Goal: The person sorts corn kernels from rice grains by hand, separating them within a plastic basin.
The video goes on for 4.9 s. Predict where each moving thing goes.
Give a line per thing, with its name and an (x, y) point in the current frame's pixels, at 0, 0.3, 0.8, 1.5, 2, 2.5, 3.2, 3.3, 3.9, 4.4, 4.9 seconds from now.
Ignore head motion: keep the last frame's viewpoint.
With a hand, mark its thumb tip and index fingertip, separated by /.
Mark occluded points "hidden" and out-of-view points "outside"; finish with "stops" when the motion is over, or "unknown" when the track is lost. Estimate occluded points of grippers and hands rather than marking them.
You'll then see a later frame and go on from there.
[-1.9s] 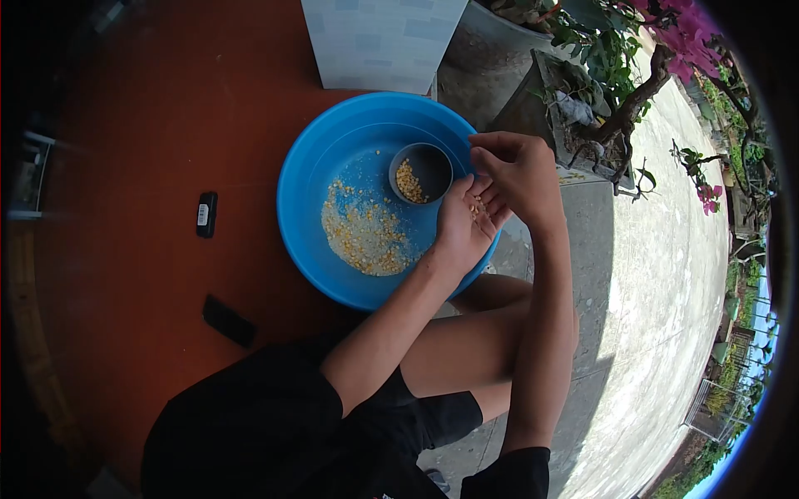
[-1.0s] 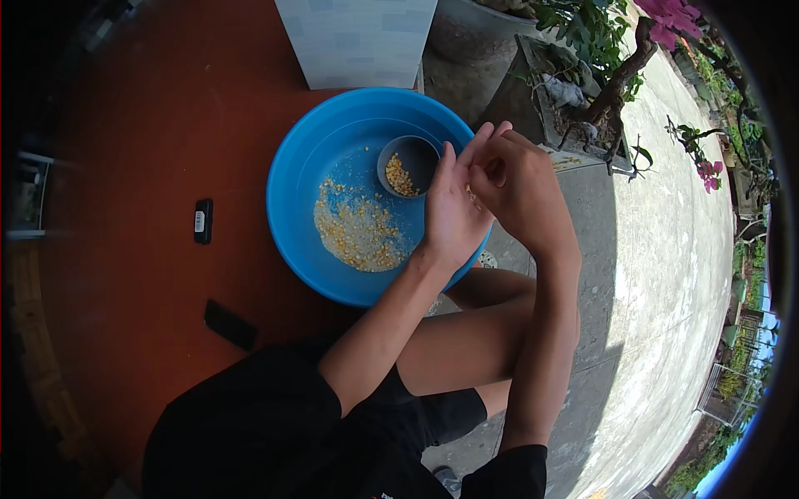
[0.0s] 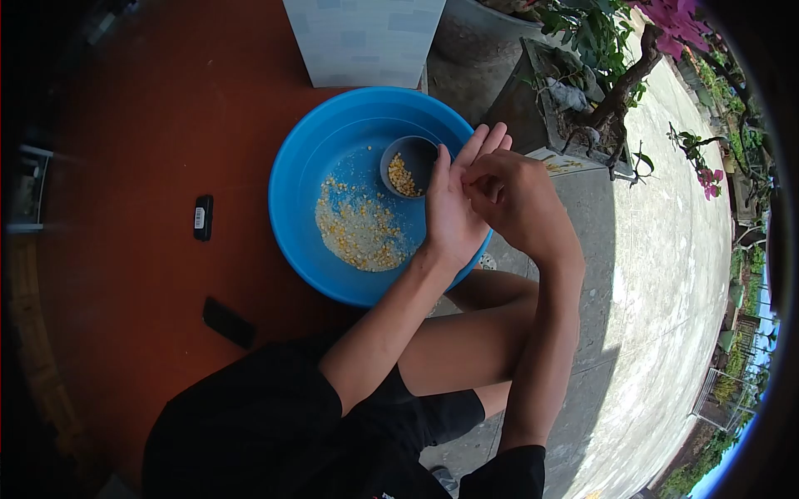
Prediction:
small handful of corn kernels and rice: hidden hidden hidden hidden hidden (391, 262) (390, 246) (393, 248) (375, 246) (378, 253) (379, 259)
left hand: (439, 145)/(487, 126) (436, 146)/(483, 129) (465, 177)/(474, 181) (353, 227)/(358, 203) (374, 259)/(387, 244) (383, 267)/(395, 260) (388, 222)/(405, 232) (387, 222)/(410, 232) (363, 210)/(397, 213) (355, 212)/(407, 213) (354, 211)/(409, 213)
right hand: (474, 193)/(473, 180) (471, 190)/(471, 177) (453, 153)/(456, 133) (512, 194)/(510, 180) (508, 204)/(505, 193) (499, 199)/(496, 187) (451, 213)/(444, 206) (444, 215)/(436, 208) (429, 230)/(418, 224) (405, 257)/(402, 251) (401, 260)/(399, 254)

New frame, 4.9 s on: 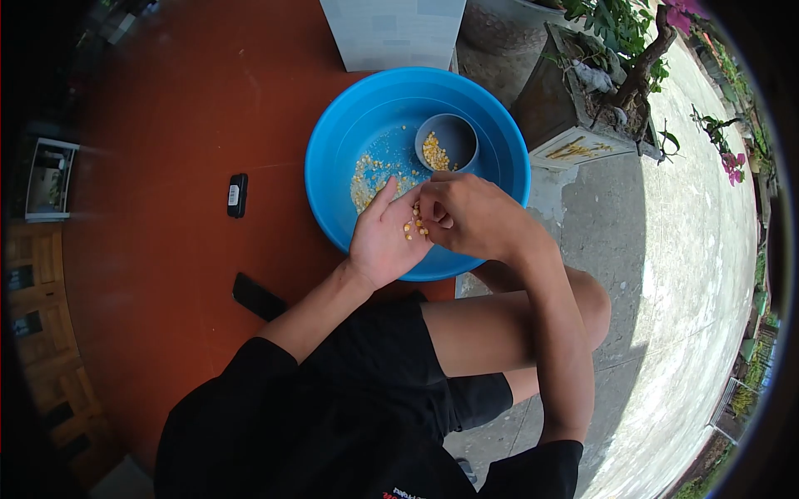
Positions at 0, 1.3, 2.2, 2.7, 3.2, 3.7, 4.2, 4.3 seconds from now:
small handful of corn kernels and rice: (416, 225) (412, 222) (409, 220) (404, 211) (410, 212) (417, 223) (403, 224) (403, 223)
left hand: (392, 176)/(445, 180) (415, 186)/(454, 162) (420, 194)/(452, 158) (382, 153)/(438, 130) (393, 158)/(440, 133) (401, 166)/(448, 145) (384, 173)/(419, 154) (381, 176)/(414, 155)
right hand: (438, 225)/(436, 219) (493, 160)/(480, 150) (465, 191)/(450, 180) (438, 217)/(428, 204) (423, 228)/(401, 200) (423, 235)/(414, 219) (405, 229)/(395, 218) (401, 229)/(392, 216)

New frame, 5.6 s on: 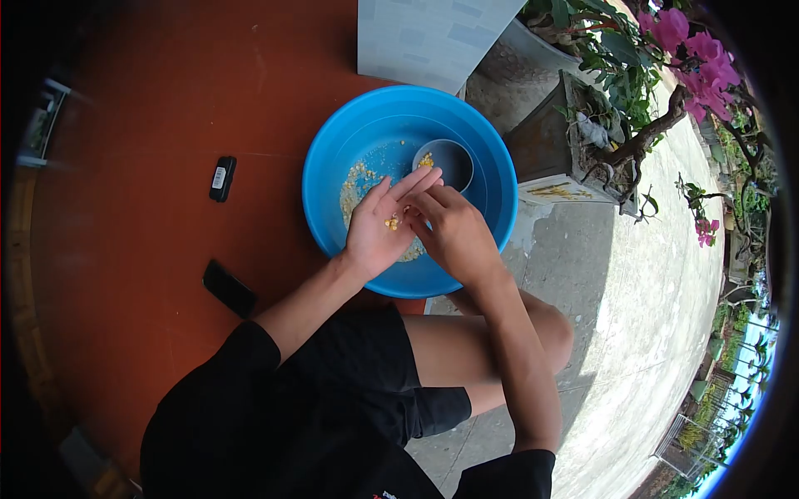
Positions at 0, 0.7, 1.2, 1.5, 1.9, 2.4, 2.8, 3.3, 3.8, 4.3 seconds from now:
small handful of corn kernels and rice: (392, 222) (406, 252) (395, 235) (386, 223) (378, 211) (386, 211) (384, 212) (384, 204) stops
left hand: (386, 176)/(429, 170) (404, 196)/(453, 210) (382, 182)/(433, 192) (373, 172)/(420, 177) (359, 163)/(412, 155) (367, 157)/(416, 152) (361, 162)/(406, 154) (365, 156)/(405, 148) (360, 148)/(399, 135) (361, 146)/(405, 131)
right hand: (415, 218)/(414, 207) (431, 247)/(427, 238) (413, 223)/(417, 215) (417, 196)/(419, 188) (409, 186)/(403, 179) (401, 201)/(406, 197) (402, 197)/(403, 192) (402, 189)/(397, 183) (394, 207)/(388, 198) (391, 213)/(381, 197)

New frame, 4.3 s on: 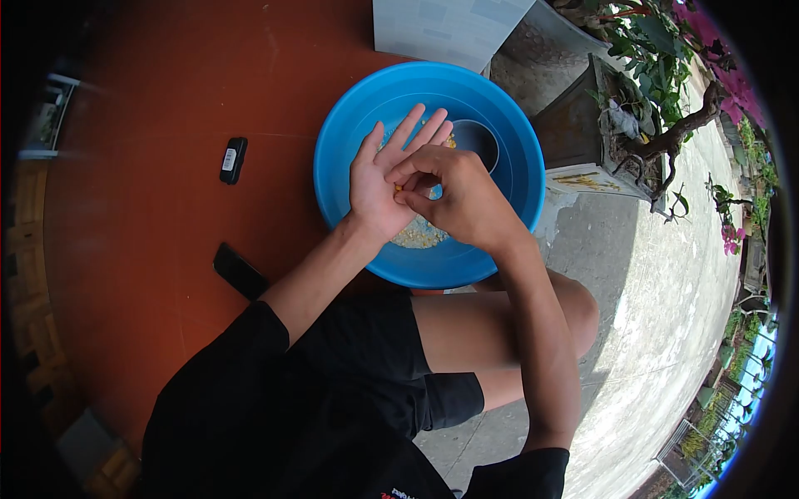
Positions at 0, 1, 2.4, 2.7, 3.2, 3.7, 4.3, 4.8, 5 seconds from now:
left hand: (377, 124)/(426, 109) (370, 108)/(422, 88) (398, 150)/(439, 131) (412, 171)/(427, 168) (394, 204)/(396, 189) (400, 233)/(408, 224) (413, 243)/(414, 239) (405, 230)/(405, 224) (367, 188)/(367, 181)
right hand: (409, 199)/(398, 181) (415, 181)/(413, 167) (435, 226)/(428, 217) (417, 216)/(417, 211) (474, 149)/(466, 141) (468, 146)/(467, 137) (473, 163)/(463, 152) (522, 195)/(521, 190) (527, 221)/(535, 204)

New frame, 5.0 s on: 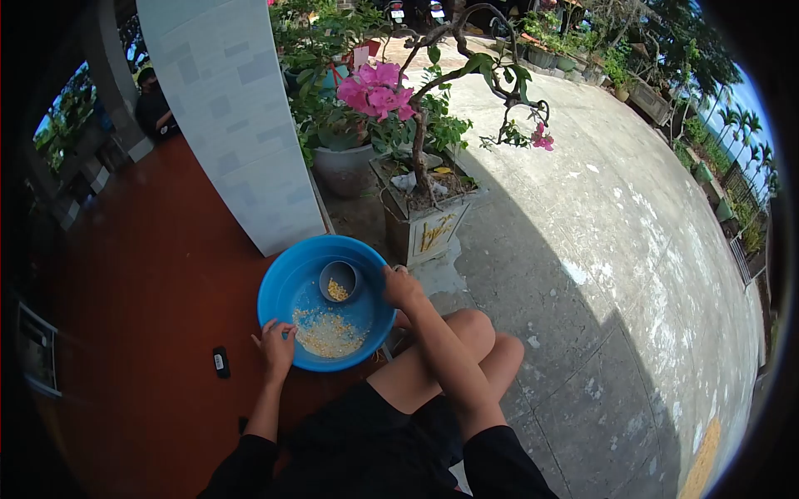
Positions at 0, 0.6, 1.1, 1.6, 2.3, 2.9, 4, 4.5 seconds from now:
blue plastic basin: (327, 303) (325, 294) (455, 321) (520, 357) (512, 355) (507, 360) stops
small grey cup: (340, 282) (343, 272) (441, 281) (533, 317) (527, 319) (532, 319) (550, 337) (550, 337)
left hand: (295, 330)/(293, 327) (267, 307)/(266, 304) (361, 284)/(363, 275) (494, 314)/(496, 308) (486, 324)/(488, 318) (481, 323)/(483, 320) (507, 361)/(519, 370) (513, 376)/(522, 389)
right hand: (388, 287)/(388, 275) (391, 278)/(398, 262) (562, 355)/(571, 334) (594, 408)/(602, 401) (595, 395)/(603, 394) (560, 324)/(563, 314) (524, 386)/(537, 364) (518, 396)/(532, 375)

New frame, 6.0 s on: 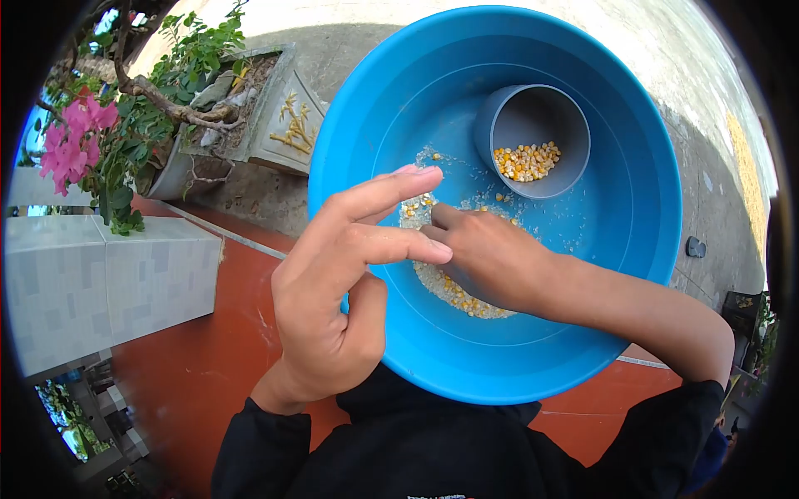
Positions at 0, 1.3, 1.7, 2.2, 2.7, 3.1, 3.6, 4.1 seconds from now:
few yellow corn kernels: hidden (470, 332) (490, 346) (474, 353) (463, 344) (460, 348) hidden hidden
left hand: (371, 248)/(424, 248) (458, 257)/(529, 221) (460, 259)/(555, 213) (440, 258)/(528, 210) (427, 264)/(506, 211) (411, 256)/(507, 198) (422, 264)/(512, 206) (428, 261)/(499, 213)
right hand: (456, 253)/(442, 244) (499, 351)/(476, 332) (522, 359)/(508, 333) (517, 360)/(499, 334) (558, 222)/(552, 203) (479, 371)/(476, 334) (481, 378)/(480, 356) (477, 363)/(470, 341)

